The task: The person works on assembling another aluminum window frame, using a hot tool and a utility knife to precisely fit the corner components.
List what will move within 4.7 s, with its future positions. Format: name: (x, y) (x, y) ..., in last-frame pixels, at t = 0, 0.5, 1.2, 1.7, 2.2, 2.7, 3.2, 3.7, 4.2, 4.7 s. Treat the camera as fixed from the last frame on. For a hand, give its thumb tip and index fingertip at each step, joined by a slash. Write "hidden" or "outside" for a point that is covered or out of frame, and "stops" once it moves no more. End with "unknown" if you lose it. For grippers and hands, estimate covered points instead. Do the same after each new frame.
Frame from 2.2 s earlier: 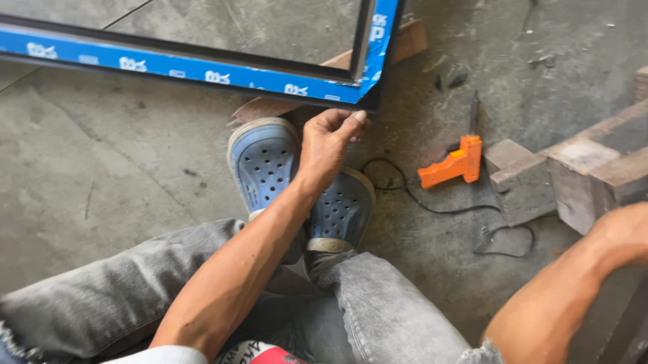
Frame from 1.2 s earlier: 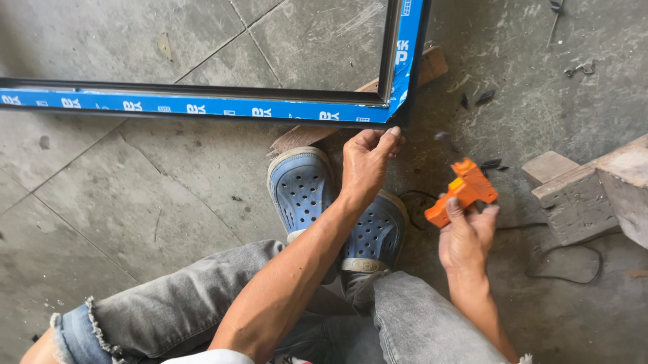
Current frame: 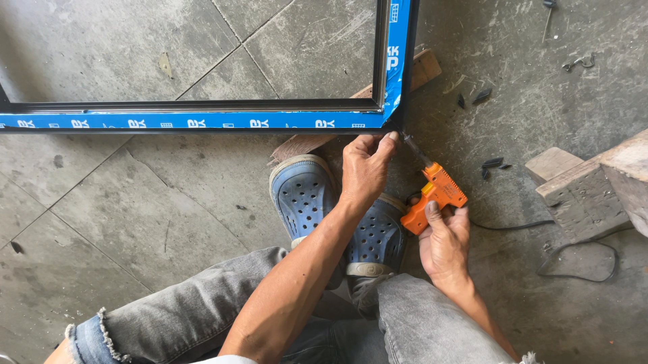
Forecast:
left hand: (396, 140)/(398, 146) (395, 140)/(397, 146) (400, 146)/(397, 164) (438, 114)/(439, 107) (417, 112)/(419, 114) (437, 101)/(434, 109) (389, 152)/(372, 142) (392, 142)/(368, 139) stops
right hand: (430, 203)/(444, 191) (430, 203)/(447, 191) (430, 200)/(446, 189) (432, 208)/(446, 194) (432, 208)/(447, 194) (433, 207)/(449, 193) (430, 198)/(448, 185) (426, 199)/(441, 187) (428, 199)/(438, 188) (441, 197)/(458, 185)

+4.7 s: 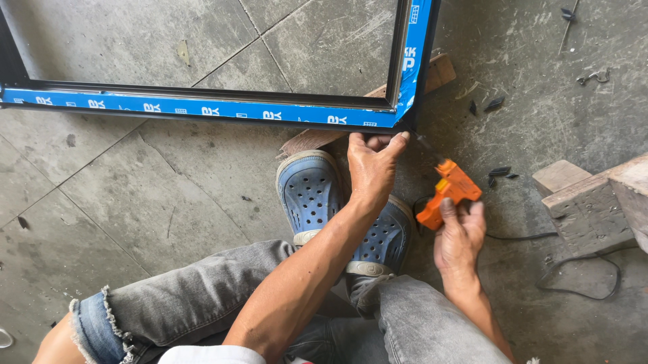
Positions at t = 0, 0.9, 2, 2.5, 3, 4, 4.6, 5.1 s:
orange soldering gun: (454, 186) (495, 187) (495, 187) (495, 187) (495, 187) (434, 183) (423, 184) (422, 183)
right hand: (448, 202)/(465, 191) (418, 124)/(416, 127) (425, 129)/(421, 134) (458, 142)/(446, 141) (466, 203)/(518, 217) (431, 199)/(451, 180) (427, 201)/(440, 183) (427, 200)/(438, 181)

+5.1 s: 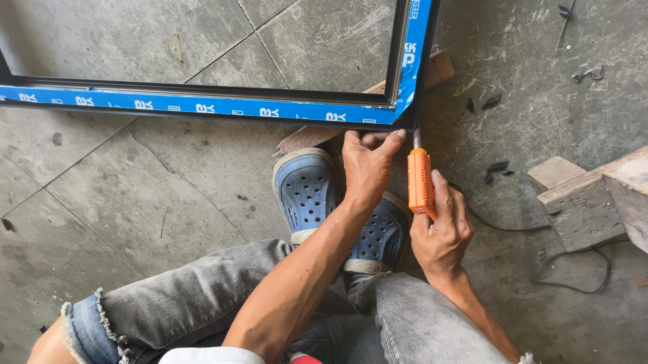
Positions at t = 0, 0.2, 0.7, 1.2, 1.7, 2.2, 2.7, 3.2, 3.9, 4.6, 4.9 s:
orange soldering gun: (420, 181) (420, 181) (421, 180) (416, 179) (416, 180) (415, 179) (461, 176) (463, 176) (498, 180) (463, 197) (461, 195)
right hand: (426, 197)/(437, 179) (426, 198)/(436, 179) (430, 197)/(438, 177) (426, 196)/(434, 176) (424, 196)/(432, 177) (425, 196)/(434, 176) (461, 193)/(482, 177) (462, 194)/(485, 179) (492, 198)/(494, 182) (453, 215)/(457, 200) (449, 213)/(455, 199)

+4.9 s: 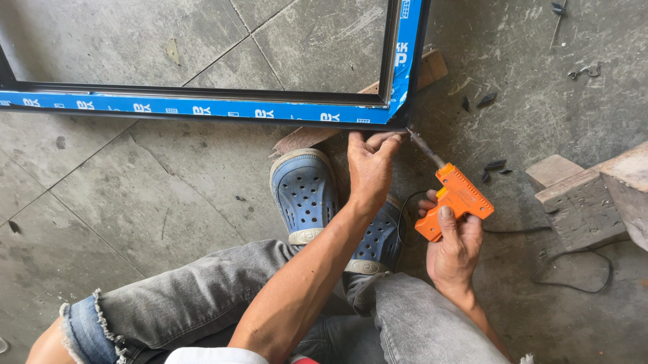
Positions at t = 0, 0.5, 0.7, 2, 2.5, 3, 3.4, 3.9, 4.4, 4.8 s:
black aluminum window frame with blue film: (225, 108) (223, 108) (223, 108) (225, 108) (224, 108) (191, 126) (191, 126) (183, 117) (178, 117) (215, 168)
orange soldering gun: (458, 194) (459, 196) (460, 196) (497, 206) (495, 202) (521, 145) (528, 147) stops
left hand: (401, 145)/(380, 130) (398, 145)/(380, 130) (398, 144)/(380, 130) (409, 132)/(379, 140) (403, 144)/(377, 144) (370, 197)/(373, 190) (26, 118)/outside (143, 126)/(96, 81) (93, 80)/(102, 115) (5, 99)/outside
right hand: (445, 212)/(450, 199) (441, 213)/(453, 199) (440, 213)/(452, 199) (477, 221)/(488, 203) (476, 219)/(485, 199) (514, 166)/(514, 165) (404, 133)/(417, 125) (400, 106)/(449, 80) (296, 147)/(284, 105) (394, 150)/(359, 130)

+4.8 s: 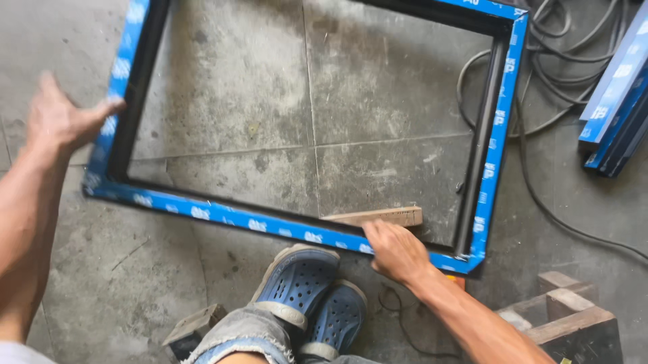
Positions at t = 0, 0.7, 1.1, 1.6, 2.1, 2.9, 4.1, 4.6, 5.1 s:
black aluminum window frame with blue film: (273, 224) (367, 206) (235, 162) (284, 181) (285, 182) (284, 165) (292, 168) (281, 170) (287, 174)
left hand: (123, 105)/(55, 84) (216, 173)/(216, 187) (281, 161)/(281, 176) (317, 184)/(297, 196) (353, 217)/(348, 203) (343, 223)/(354, 195) (364, 231)/(357, 194) (357, 228)/(353, 205) (358, 229)/(357, 207)
right hand: (389, 256)/(372, 234) (475, 111)/(467, 113) (443, 147)/(450, 117) (396, 279)/(405, 266) (386, 237)/(386, 233) (367, 230)/(373, 231) (429, 303)/(434, 301) (557, 348)/outside (460, 288)/(466, 282)

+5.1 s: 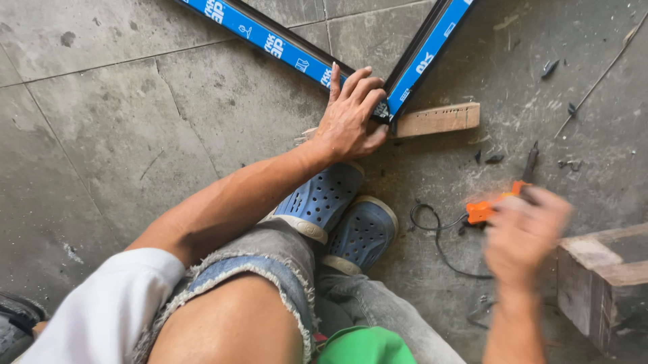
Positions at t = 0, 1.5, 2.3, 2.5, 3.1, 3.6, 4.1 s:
black aluminum window frame with blue film: (275, 45) (281, 42) (277, 42) (276, 41) (278, 42) (273, 35) (258, 33)
yellow and black utility knife: hidden (402, 139) (401, 138) (402, 141) (406, 141) (485, 221) hidden
left hand: (387, 131)/(386, 99) (396, 137)/(385, 100) (393, 135)/(383, 99) (393, 137)/(383, 99) (383, 132)/(386, 96) (382, 131)/(386, 96) (352, 109)/(358, 81)
right hand: (524, 208)/(536, 202) (404, 145)/(413, 151) (403, 148)/(411, 152) (403, 151)/(412, 154) (393, 136)/(408, 131) (488, 211)/(481, 228) unknown

